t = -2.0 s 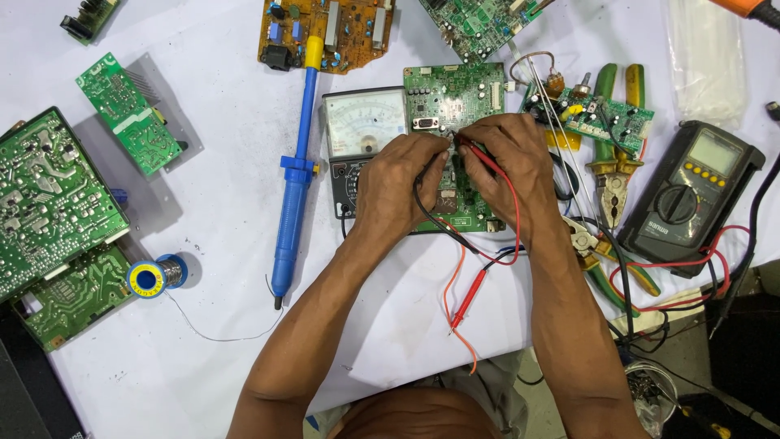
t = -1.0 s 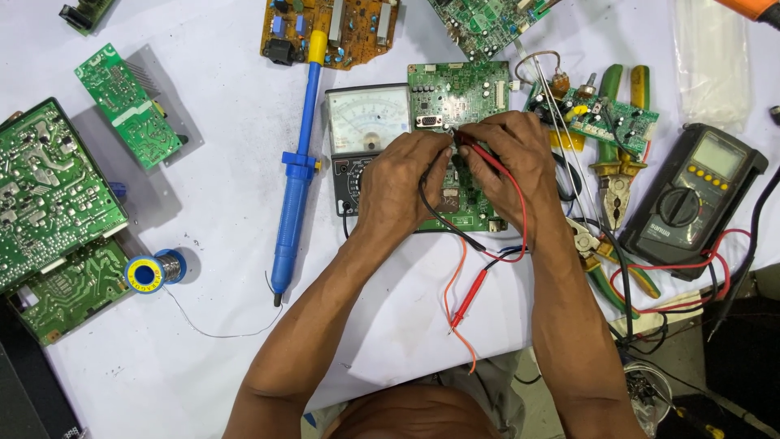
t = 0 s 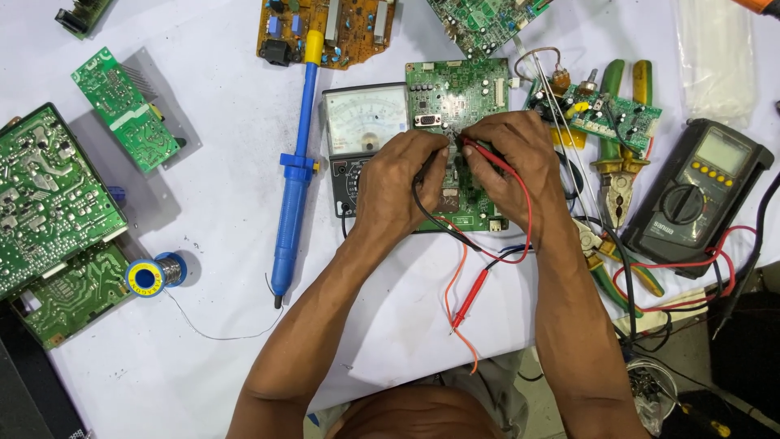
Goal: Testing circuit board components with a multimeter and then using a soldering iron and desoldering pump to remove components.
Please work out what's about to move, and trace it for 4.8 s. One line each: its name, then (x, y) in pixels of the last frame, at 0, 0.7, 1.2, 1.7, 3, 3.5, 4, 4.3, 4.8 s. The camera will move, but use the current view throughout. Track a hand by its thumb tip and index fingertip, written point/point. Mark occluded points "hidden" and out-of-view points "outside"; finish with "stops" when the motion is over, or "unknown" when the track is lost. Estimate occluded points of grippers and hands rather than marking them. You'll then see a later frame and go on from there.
red multimeter probe: (486, 154) (486, 154) (483, 165) (491, 171) (494, 177) (494, 172) stops
black multimeter probe: (425, 166) (427, 165) (430, 174) (433, 178) (435, 181) (435, 175) stops
left hand: (440, 151)/(450, 145) (444, 153)/(454, 147) (448, 161)/(453, 156) (453, 171)/(457, 162) (455, 166)/(462, 163) (456, 163)/(463, 158) (455, 162)/(463, 158) (457, 159)/(465, 151) (461, 158)/(467, 153)
right hand: (466, 149)/(464, 137) (464, 148)/(465, 136) (465, 160)/(466, 149) (469, 166)/(472, 156) (468, 169)/(473, 160) (470, 167)/(475, 158) (469, 163)/(474, 154) (475, 162)/(480, 153) (474, 155)/(478, 148)

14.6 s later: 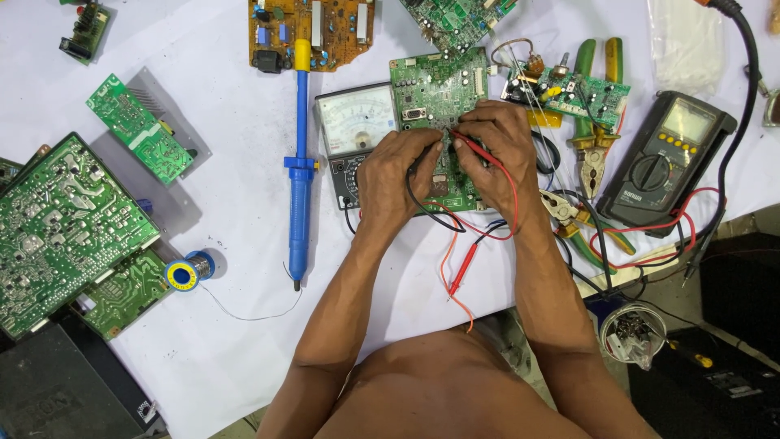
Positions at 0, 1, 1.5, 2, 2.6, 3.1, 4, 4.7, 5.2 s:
red multimeter probe: (473, 146) (474, 150) (473, 150) (472, 149) (469, 146) (468, 151) (462, 185) (417, 230) (417, 230)
black multimeter probe: (418, 160) (419, 159) (417, 161) (417, 161) (417, 159) (416, 159) (426, 192) (418, 262) (418, 262)
left hand: (440, 143)/(443, 136) (437, 141)/(440, 135) (437, 144)/(440, 139) (439, 144)/(443, 137) (437, 141)/(440, 134) (432, 142)/(435, 137) (437, 154)/(448, 130) (321, 268)/(334, 241) (298, 211)/(287, 193)
right hand: (453, 138)/(455, 131) (453, 140)/(455, 132) (450, 142)/(452, 136) (451, 141)/(452, 132) (452, 138)/(451, 125) (445, 139)/(445, 128) (446, 155)/(444, 145) (524, 231)/(527, 261) (589, 104)/(617, 76)

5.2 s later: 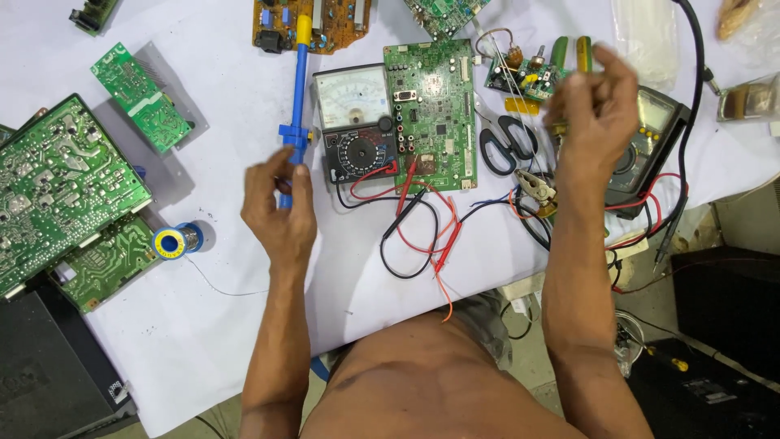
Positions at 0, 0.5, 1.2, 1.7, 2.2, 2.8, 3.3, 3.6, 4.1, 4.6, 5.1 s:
blue desoldering pump with yellow cap: (295, 138) (254, 156) (429, 252) (304, 126) (362, 66) (388, 78) (436, 233) (446, 247) (322, 91) (373, 40) (392, 47)
orange soldering iron: hidden (672, 44) (440, 210) (511, 183) (505, 169) (511, 172) (570, 162) (457, 203) (509, 167) stops
left hand: (305, 167)/(296, 148) (282, 177)/(256, 157) (420, 264)/(420, 239) (320, 135)/(320, 80) (393, 63)/(380, 23) (428, 82)/(411, 44) (426, 244)/(433, 215) (439, 254)/(439, 242) (354, 104)/(371, 61) (395, 33)/(398, 5) (416, 47)/(416, 19)
right hand: (576, 75)/(601, 52) (678, 37)/(685, 24) (442, 233)/(422, 196) (503, 174)/(503, 165) (493, 171)/(501, 155) (507, 173)/(512, 157) (597, 181)/(575, 146) (469, 220)/(447, 181) (500, 167)/(506, 150) (491, 169)/(498, 154) (503, 168)/(508, 152)

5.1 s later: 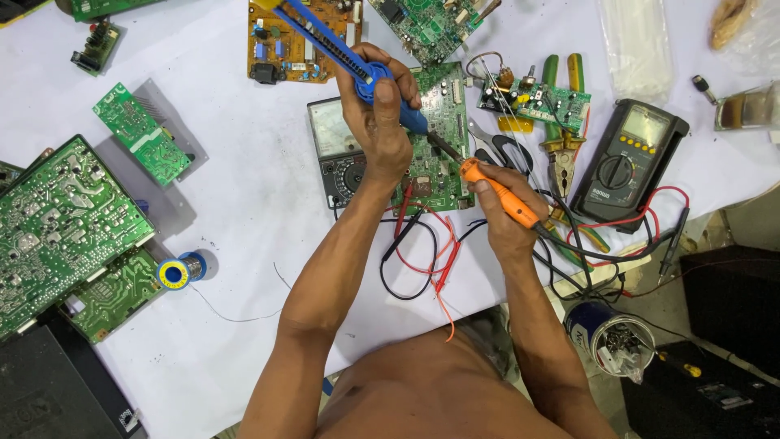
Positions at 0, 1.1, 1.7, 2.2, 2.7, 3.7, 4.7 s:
blue desoldering pump with yellow cap: (368, 78) (388, 230) (334, 73) (357, 68) (423, 220) (314, 96) (322, 79)
orange soldering iron: (490, 187) (542, 175) (489, 183) (488, 185) (640, 177) (492, 181) (554, 177)
left hand: (383, 85)/(383, 56) (383, 257)/(399, 216) (347, 72)/(351, 50) (376, 68)/(374, 47) (416, 233)/(416, 209) (326, 94)/(331, 71) (364, 88)/(344, 43)
right hand: (486, 187)/(490, 171) (537, 177)/(540, 153) (478, 186)/(485, 168) (476, 186)/(483, 170) (642, 208)/(642, 163) (480, 184)/(487, 167) (545, 182)/(556, 160)

